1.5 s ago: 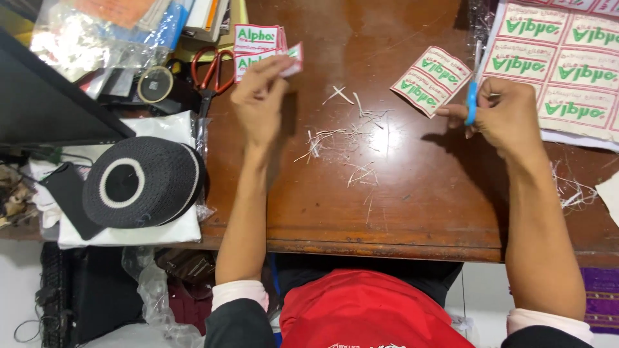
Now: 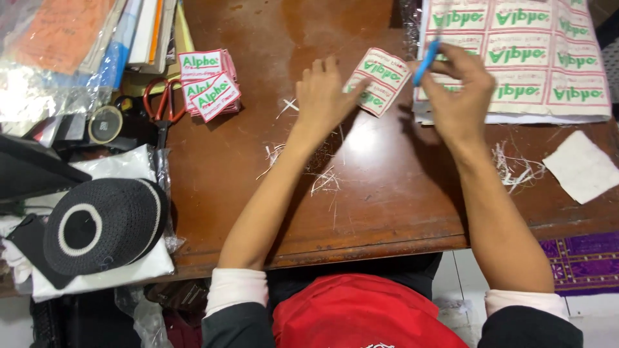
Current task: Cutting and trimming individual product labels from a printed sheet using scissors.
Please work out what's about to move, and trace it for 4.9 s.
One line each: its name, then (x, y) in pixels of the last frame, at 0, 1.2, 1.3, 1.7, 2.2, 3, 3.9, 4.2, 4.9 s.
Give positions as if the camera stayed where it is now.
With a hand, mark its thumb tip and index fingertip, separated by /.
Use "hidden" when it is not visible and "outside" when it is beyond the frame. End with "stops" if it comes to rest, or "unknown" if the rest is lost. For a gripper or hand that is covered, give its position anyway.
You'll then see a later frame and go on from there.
small blue-handled scissors: (428, 58) (352, 137) (348, 142) (339, 146) (334, 149) (332, 151) stops
two-label Alpha strip: (377, 81) (297, 60) (298, 69) (301, 80) (295, 85) (288, 90) stops
left hand: (371, 79)/(334, 62) (291, 87)/(274, 66) (293, 92)/(281, 77) (310, 114)/(297, 93) (303, 114)/(288, 97) (297, 119)/(284, 103) (298, 118)/(284, 103) (297, 120)/(284, 105) (299, 124)/(285, 104)
right hand: (408, 66)/(422, 49) (344, 158)/(343, 134) (340, 164)/(339, 136) (328, 164)/(328, 141) (324, 166)/(322, 144) (323, 171)/(322, 150) (320, 174)/(321, 153) (320, 178)/(322, 155) (323, 180)/(324, 154)

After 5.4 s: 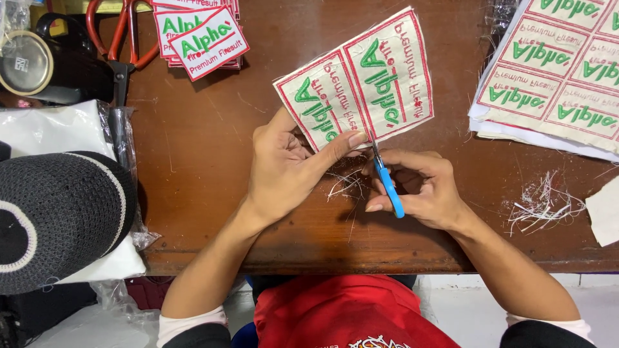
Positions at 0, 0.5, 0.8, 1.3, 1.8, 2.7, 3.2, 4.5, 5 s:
two-label Alpha strip: (356, 86) (355, 86) (355, 87) (355, 89) (355, 92) (360, 98) (361, 97) (362, 100) (365, 101)
left hand: (355, 139)/(338, 106) (353, 139)/(336, 108) (353, 141)/(336, 114) (352, 142)/(335, 112) (351, 143)/(334, 114) (355, 147)/(340, 117) (355, 148)/(340, 119) (355, 149)/(342, 120) (358, 150)/(345, 121)

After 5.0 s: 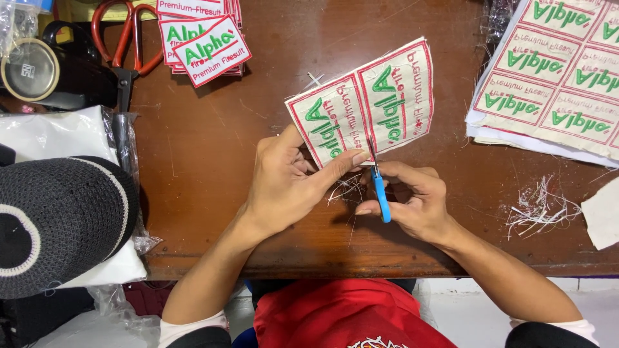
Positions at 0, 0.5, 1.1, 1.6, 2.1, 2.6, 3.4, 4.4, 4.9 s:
two-label Alpha strip: (364, 108) (364, 107) (357, 116) (355, 115) (357, 120) (358, 123) (355, 130) (357, 132) (359, 135)
left hand: (357, 156)/(344, 127) (355, 153)/(353, 137) (355, 152)/(356, 142) (350, 152)/(350, 136) (351, 149)/(353, 141) (354, 151)/(357, 143) (350, 150)/(354, 144) (354, 153)/(358, 147) (355, 155)/(358, 152)

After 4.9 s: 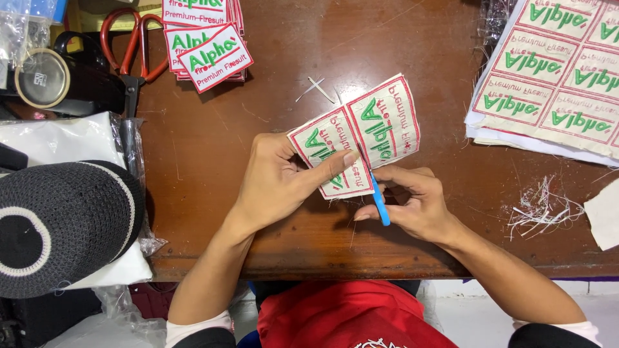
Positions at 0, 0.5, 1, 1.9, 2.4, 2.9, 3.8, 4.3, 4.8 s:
two-label Alpha strip: (356, 137) (359, 139) (357, 140) (361, 146) (363, 151) (361, 152) (363, 162) (363, 164) (356, 170)
left hand: (353, 157)/(356, 154) (355, 158)/(358, 155) (349, 150)/(347, 152) (353, 155)/(341, 169) (356, 158)/(346, 170) (350, 148)/(347, 158) (354, 155)/(348, 168) (356, 158)/(349, 172) (359, 159)/(353, 167)
right hand: (358, 220)/(361, 180) (358, 219)/(363, 178) (359, 220)/(361, 180) (358, 219)/(359, 179) (360, 219)/(362, 180) (361, 218)/(361, 180) (366, 210)/(364, 177) (368, 212)/(365, 176) (368, 206)/(366, 177)

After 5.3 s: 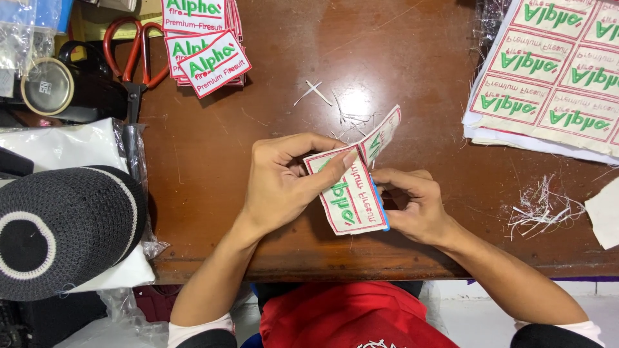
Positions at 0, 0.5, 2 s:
two-label Alpha strip: (356, 173) (353, 179) (353, 188)
left hand: (350, 157)/(347, 158) (352, 159)/(350, 160) (360, 166)/(359, 165)

